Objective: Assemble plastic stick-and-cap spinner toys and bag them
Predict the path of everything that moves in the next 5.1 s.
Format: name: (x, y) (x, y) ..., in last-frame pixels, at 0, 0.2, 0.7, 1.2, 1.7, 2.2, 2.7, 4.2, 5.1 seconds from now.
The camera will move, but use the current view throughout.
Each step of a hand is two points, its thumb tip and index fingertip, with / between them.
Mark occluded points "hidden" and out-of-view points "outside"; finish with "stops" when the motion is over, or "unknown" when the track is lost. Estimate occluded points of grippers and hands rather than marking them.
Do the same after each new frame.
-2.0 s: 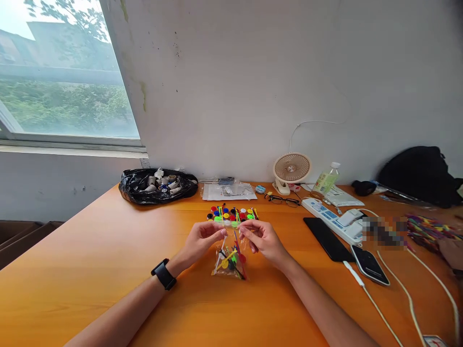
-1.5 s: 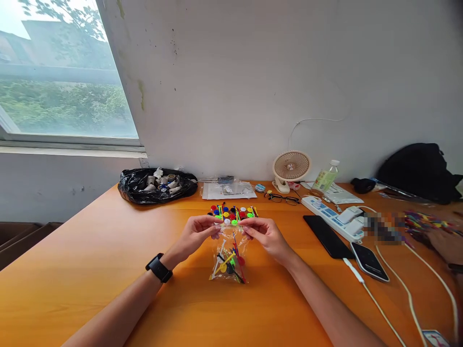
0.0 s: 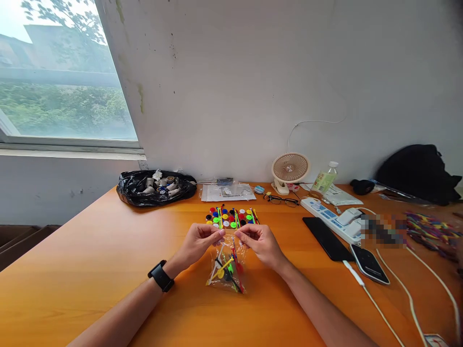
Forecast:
clear plastic bag of spinner toys: (227, 264) (228, 265) (228, 261) (229, 261) (226, 259) (228, 256) (226, 258) (210, 254) (164, 215)
left hand: (226, 232)/(224, 241) (225, 234)/(226, 237) (222, 231)/(222, 237) (220, 230)/(224, 228) (223, 232)/(224, 227) (220, 231)/(221, 230) (225, 235)/(223, 230) (209, 232)/(205, 236) (175, 226)/(171, 227)
right hand: (236, 233)/(236, 238) (236, 234)/(235, 239) (239, 232)/(236, 231) (244, 233)/(237, 231) (237, 233)/(236, 231) (243, 232)/(237, 230) (236, 234)/(233, 232) (266, 211)/(262, 217) (260, 225)/(262, 233)

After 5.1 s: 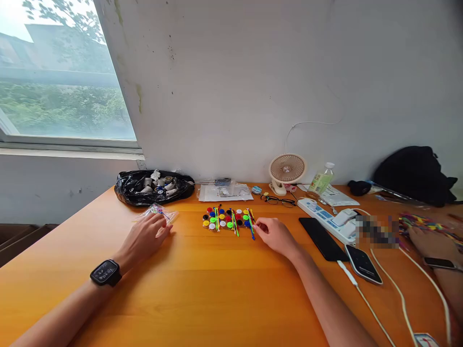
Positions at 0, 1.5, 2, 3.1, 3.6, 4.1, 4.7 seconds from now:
clear plastic bag of spinner toys: (161, 214) (146, 219) stops
yellow plastic cap: (205, 223) (200, 225) (207, 228) (225, 243) (222, 242) (221, 246) (222, 238)
yellow plastic stick: hidden hidden hidden (223, 238) (223, 244) (218, 249) (224, 242)
left hand: (171, 226)/(168, 227) (203, 228)/(203, 226) (212, 231)/(212, 227) (230, 252)/(232, 241) (225, 247)/(228, 240) (227, 248)/(228, 244) (223, 241)/(223, 239)
right hand: (255, 226)/(258, 233) (220, 215)/(219, 217) (220, 210)/(218, 212) (232, 240)/(225, 235) (228, 244)/(231, 248) (231, 244)/(233, 249) (235, 235)/(231, 225)

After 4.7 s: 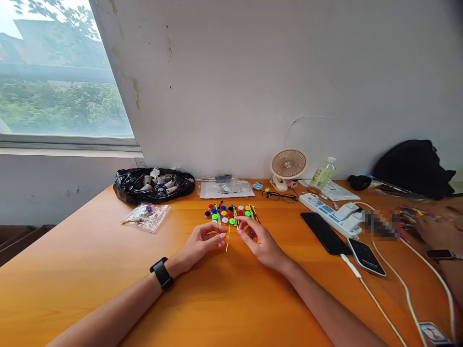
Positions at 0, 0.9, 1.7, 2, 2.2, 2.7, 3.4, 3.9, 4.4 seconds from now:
yellow plastic cap: (226, 234) (226, 234) (220, 228) (230, 244) (231, 246) (275, 210) hidden hidden hidden
yellow plastic stick: (228, 238) (228, 239) (219, 234) (228, 238) (229, 243) (273, 208) (276, 216) (275, 220) (273, 221)
left hand: (227, 237)/(227, 235) (225, 235)/(225, 231) (219, 228)/(221, 223) (229, 241)/(229, 241) (231, 243)/(229, 243) (216, 233)/(222, 226) (214, 232)/(222, 226) (212, 228)/(216, 228) (218, 234)/(221, 220)
right hand: (239, 232)/(234, 221) (252, 222)/(257, 251) (248, 224)/(245, 234) (234, 247)/(230, 238) (232, 251)/(229, 248) (270, 210)/(268, 209) (277, 219)/(278, 222) (277, 223)/(278, 226) (276, 223)/(279, 225)

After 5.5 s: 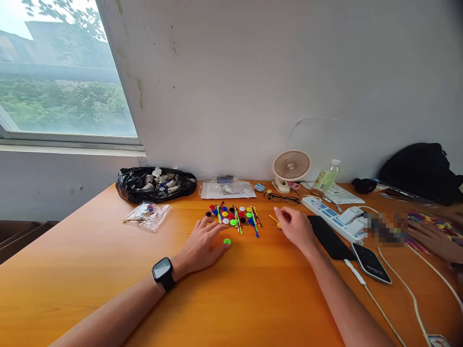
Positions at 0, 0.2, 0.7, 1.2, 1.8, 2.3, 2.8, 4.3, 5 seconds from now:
green plastic stick: (218, 214) (218, 214) (218, 214) (219, 214) (226, 213) (235, 226) (228, 238) (233, 241) (231, 242)
left hand: (227, 243)/(231, 230) (224, 237)/(227, 222) (223, 235)/(226, 226) (221, 234)/(223, 230) (217, 229)/(223, 221) (226, 244)/(229, 225) (231, 249)/(230, 245) (229, 245)/(235, 240) (228, 240)/(228, 233)
right hand: (275, 208)/(280, 221) (276, 207)/(281, 222) (278, 207)/(278, 220) (276, 207)/(276, 220) (264, 216)/(263, 220) (246, 226)/(244, 229) (239, 237)/(240, 239) (237, 242)/(235, 247) (245, 242)/(243, 235)

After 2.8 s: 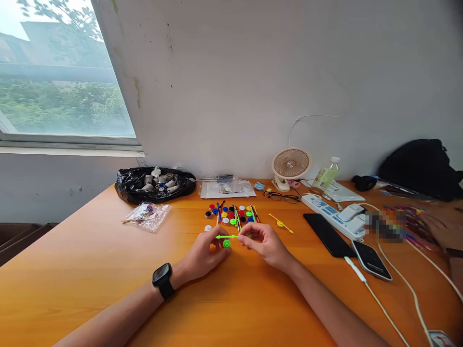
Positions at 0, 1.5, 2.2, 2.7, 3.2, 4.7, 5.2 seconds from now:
green plastic cap: (226, 244) (230, 241) (229, 237) (227, 233) (230, 238) (269, 225) (282, 223)
green plastic stick: (228, 237) (232, 240) (231, 241) (229, 237) (231, 240) (268, 221) (279, 220)
left hand: (231, 249)/(230, 245) (229, 245)/(235, 240) (228, 240)/(228, 233) (227, 236)/(226, 231) (229, 242)/(229, 234) (216, 230)/(218, 225) (218, 237)/(224, 229)
right hand: (239, 237)/(240, 238) (237, 242)/(235, 246) (245, 242)/(243, 235) (249, 236)/(257, 251) (235, 243)/(235, 242) (270, 223)/(273, 229) (281, 223)/(283, 226)

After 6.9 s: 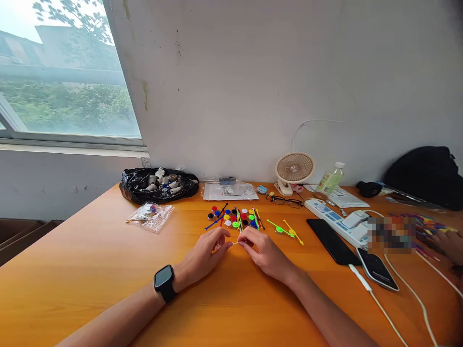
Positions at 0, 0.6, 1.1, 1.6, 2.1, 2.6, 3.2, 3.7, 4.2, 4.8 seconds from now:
white plastic cap: hidden (228, 241) (229, 245) (229, 244) (232, 243) (229, 234) (221, 229) (228, 238) (241, 245) hidden
white plastic stick: (231, 244) (233, 246) (234, 244) (235, 244) (236, 247) (230, 240) (224, 232) (231, 238) (243, 246) hidden
left hand: (229, 243)/(230, 244) (232, 240)/(239, 239) (235, 249)/(242, 244) (236, 247)/(242, 240) (233, 242)/(234, 239) (228, 234)/(228, 232) (220, 229)/(222, 225) (227, 237)/(229, 232) (233, 245)/(234, 242) (216, 230)/(222, 229)
right hand: (241, 242)/(239, 247) (238, 244)/(239, 248) (239, 245)/(237, 249) (239, 245)/(237, 249) (247, 236)/(242, 220) (252, 239)/(262, 258) (250, 237)/(253, 258) (242, 241)/(243, 243) (239, 246)/(243, 250) (282, 233)/(285, 238)

